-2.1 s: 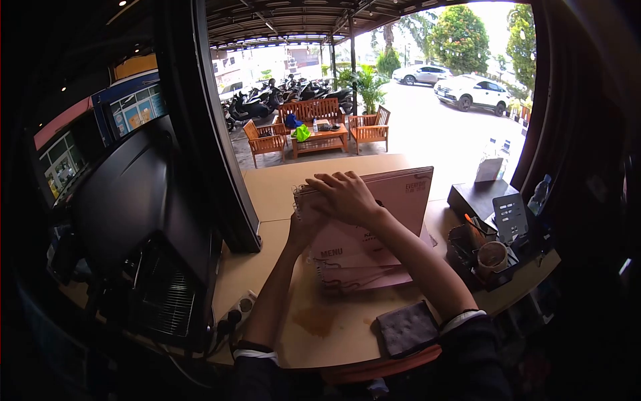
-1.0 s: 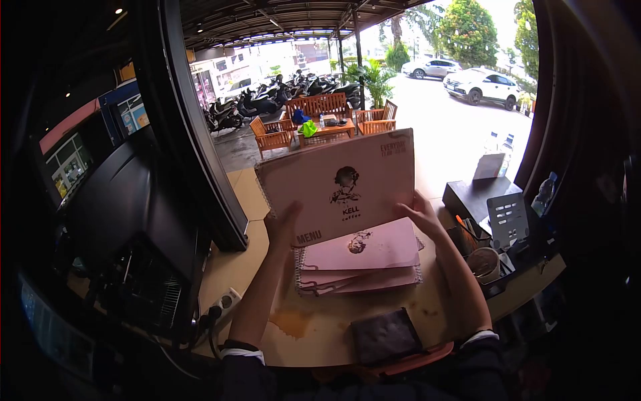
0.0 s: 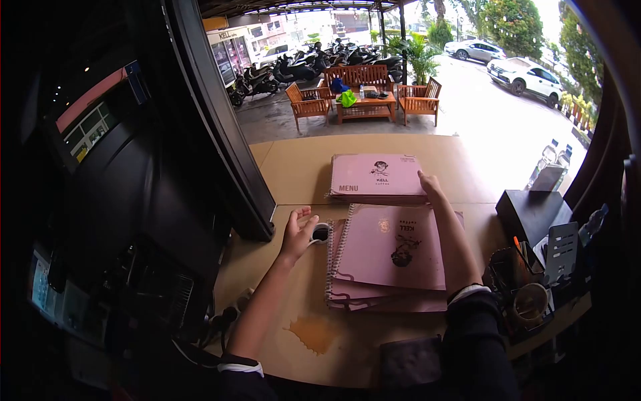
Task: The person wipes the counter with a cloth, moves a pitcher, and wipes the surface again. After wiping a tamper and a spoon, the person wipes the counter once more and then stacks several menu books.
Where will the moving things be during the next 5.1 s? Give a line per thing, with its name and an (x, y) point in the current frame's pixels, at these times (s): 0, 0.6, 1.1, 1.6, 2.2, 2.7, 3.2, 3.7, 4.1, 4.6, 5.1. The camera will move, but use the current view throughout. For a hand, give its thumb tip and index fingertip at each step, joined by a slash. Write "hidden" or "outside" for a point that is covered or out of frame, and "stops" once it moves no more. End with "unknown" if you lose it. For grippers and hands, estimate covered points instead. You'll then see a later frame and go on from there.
bunch of pink menu books: (378, 176) (382, 193) (382, 193) (382, 193) (382, 193) (382, 193) hidden hidden hidden hidden hidden
pink spiral menu book: (396, 247) (404, 242) (407, 215) (393, 240) (383, 175) (380, 165) (374, 172) (376, 191) stops
pink spiral menu book: hidden hidden (393, 256) (393, 256) (393, 256) (393, 256) (393, 256) (393, 256) (392, 247) (383, 233) (397, 282)
left hand: (315, 214)/(309, 205) (369, 250)/(345, 222) (352, 226)/(342, 210) (326, 266)/(307, 265) (325, 237)/(314, 221) (362, 274)/(342, 234) (362, 274)/(342, 235) (361, 273)/(342, 233) (351, 269)/(326, 239) (319, 228)/(320, 226) (348, 334)/(338, 340)
right hand: (414, 168)/(419, 179) (448, 231)/(463, 235) (480, 198)/(482, 184) (491, 205)/(463, 220) (442, 184)/(435, 177) (422, 165)/(420, 166) (417, 182)/(418, 182) (431, 213)/(439, 197) (439, 258)/(454, 251) (448, 251)/(448, 248) (490, 233)/(462, 229)

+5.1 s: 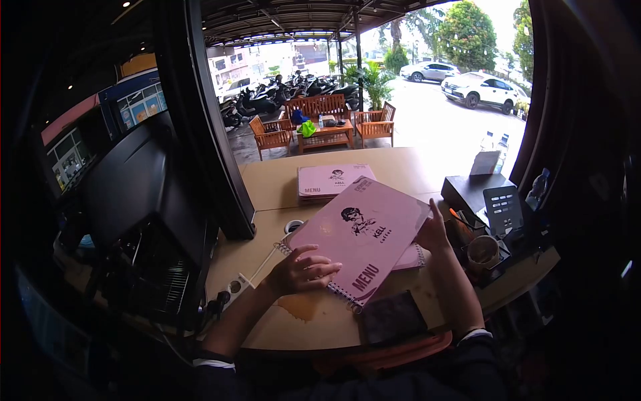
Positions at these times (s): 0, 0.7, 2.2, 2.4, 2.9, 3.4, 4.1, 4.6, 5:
pink spiral menu book: (359, 236) (339, 164) (327, 177) (327, 177) hidden hidden hidden hidden hidden
pink spiral menu book: (357, 261) (357, 261) (363, 215) (352, 219) (327, 191) (325, 159) (334, 176) stops
pink spiral menu book: hidden hidden (379, 248) (379, 248) (379, 248) (379, 248) (379, 248) (379, 248) (366, 237)
left hand: (328, 273)/(321, 277) (335, 264)/(330, 240) (329, 225)/(319, 206) (322, 195)/(309, 183) (292, 192)/(301, 191) (322, 184)/(318, 182) (293, 209)/(292, 207) (314, 241)/(305, 229) (323, 247)/(311, 233)
right hand: (427, 198)/(405, 200) (374, 167)/(370, 172) (408, 182)/(406, 186) (407, 174)/(402, 177) (412, 165)/(388, 172) (364, 168)/(363, 165) (365, 173)/(371, 174) (380, 198)/(387, 191) (403, 242)/(414, 238)

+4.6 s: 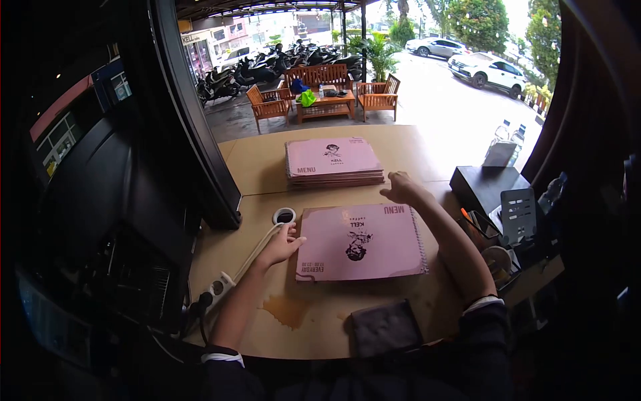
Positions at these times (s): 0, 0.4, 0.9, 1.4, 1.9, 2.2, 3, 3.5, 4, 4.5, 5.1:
pink spiral menu book: (360, 242) (357, 243) (361, 237) (368, 233) (352, 215) (324, 147) (331, 150) (328, 155) (328, 155) (328, 155) hidden
pink spiral menu book: hidden hidden (397, 307) (397, 307) (397, 307) (397, 307) (397, 307) (397, 307) (358, 275) (351, 293) (328, 245)
left hand: (304, 236)/(295, 221) (315, 243)/(302, 225) (319, 244)/(302, 225) (338, 230)/(316, 203) (314, 179)/(322, 181) (302, 165)/(303, 159) (287, 193)/(285, 189) (299, 219)/(294, 208) (324, 254)/(308, 230) (307, 221)/(292, 206) (287, 213)/(298, 207)
right hand: (382, 190)/(391, 180) (406, 244)/(418, 239) (414, 221)/(422, 210) (424, 220)/(428, 201) (441, 175)/(424, 172) (404, 175)/(371, 179) (362, 159)/(359, 160) (369, 173)/(374, 176) (406, 242)/(416, 239) (405, 192)/(404, 187) (406, 180)/(393, 183)

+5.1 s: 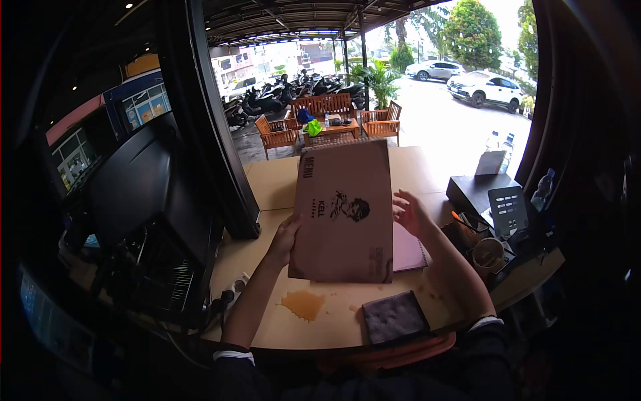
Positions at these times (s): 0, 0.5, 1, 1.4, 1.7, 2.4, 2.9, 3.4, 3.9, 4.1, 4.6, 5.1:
pink spiral menu book: (343, 212) (334, 165) (341, 162) (339, 168) (340, 166) (339, 169) (339, 169) hidden hidden hidden hidden hidden
pink spiral menu book: (406, 251) (406, 251) (406, 251) (406, 251) (406, 251) (363, 236) (362, 235) (345, 186) (337, 161) (338, 155) (341, 167) (339, 171)
left hand: (306, 213)/(315, 210) (329, 199)/(327, 192) (335, 262)/(328, 244) (336, 265)/(329, 244) (337, 265)/(329, 244) (336, 263)/(326, 242) (327, 204)/(321, 192) (302, 187)/(308, 188) (331, 190)/(322, 185) (311, 215)/(306, 209) (291, 251)/(289, 244) (318, 245)/(313, 235)
right hand: (402, 185)/(392, 190) (368, 186)/(375, 177) (372, 159)/(370, 158) (366, 174)/(370, 171) (373, 185)/(380, 176) (408, 225)/(416, 223) (405, 185)/(400, 187) (412, 172)/(390, 179) (374, 174)/(374, 169) (375, 159)/(373, 160) (373, 168)/(378, 168) (373, 188)/(380, 174)

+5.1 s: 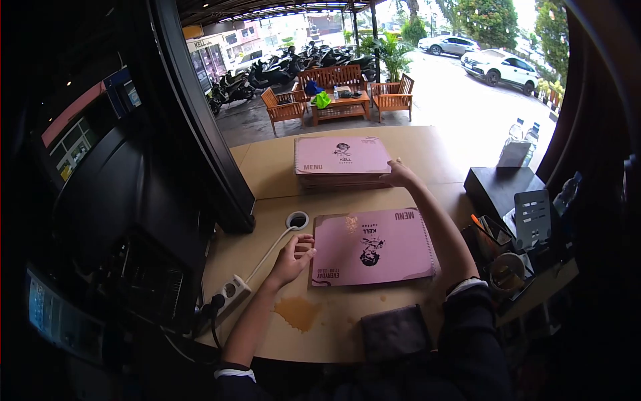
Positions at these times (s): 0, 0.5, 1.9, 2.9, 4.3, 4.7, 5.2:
pink spiral menu book: (371, 247) (371, 246) (316, 153) (349, 152) (353, 177) stops
left hand: (314, 248)/(310, 235) (336, 249)/(321, 225) (311, 169)/(314, 167) (301, 142)/(307, 159) (317, 179)/(327, 188) (312, 182)/(324, 186) (290, 154)/(289, 159)
right hand: (382, 177)/(390, 160) (409, 234)/(422, 228) (361, 161)/(358, 158) (377, 157)/(389, 167) (389, 175)/(408, 177) (384, 173)/(401, 171) (376, 205)/(383, 209)

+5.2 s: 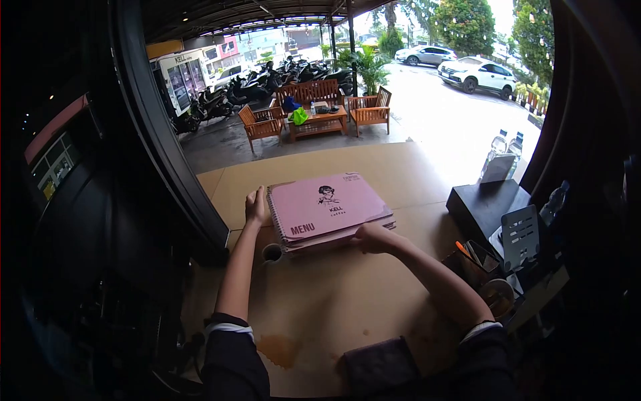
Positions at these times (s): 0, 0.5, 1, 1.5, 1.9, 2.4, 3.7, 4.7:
pink spiral menu book: (329, 206) (327, 201) (327, 203) (353, 200) (357, 200) (358, 210) (358, 186) (344, 172)
left hand: (262, 184)/(261, 188) (274, 183)/(280, 181) (268, 183)/(277, 185) (289, 197)/(301, 214) (323, 188)/(336, 189) (320, 208)/(333, 214) (296, 195)/(294, 200) (307, 197)/(307, 204)
right hand: (353, 237)/(361, 240) (335, 249)/(331, 246) (343, 219)/(326, 235) (391, 198)/(376, 208) (396, 206)/(383, 207) (399, 217)/(384, 221) (398, 203)/(404, 213) (387, 166)/(401, 172)

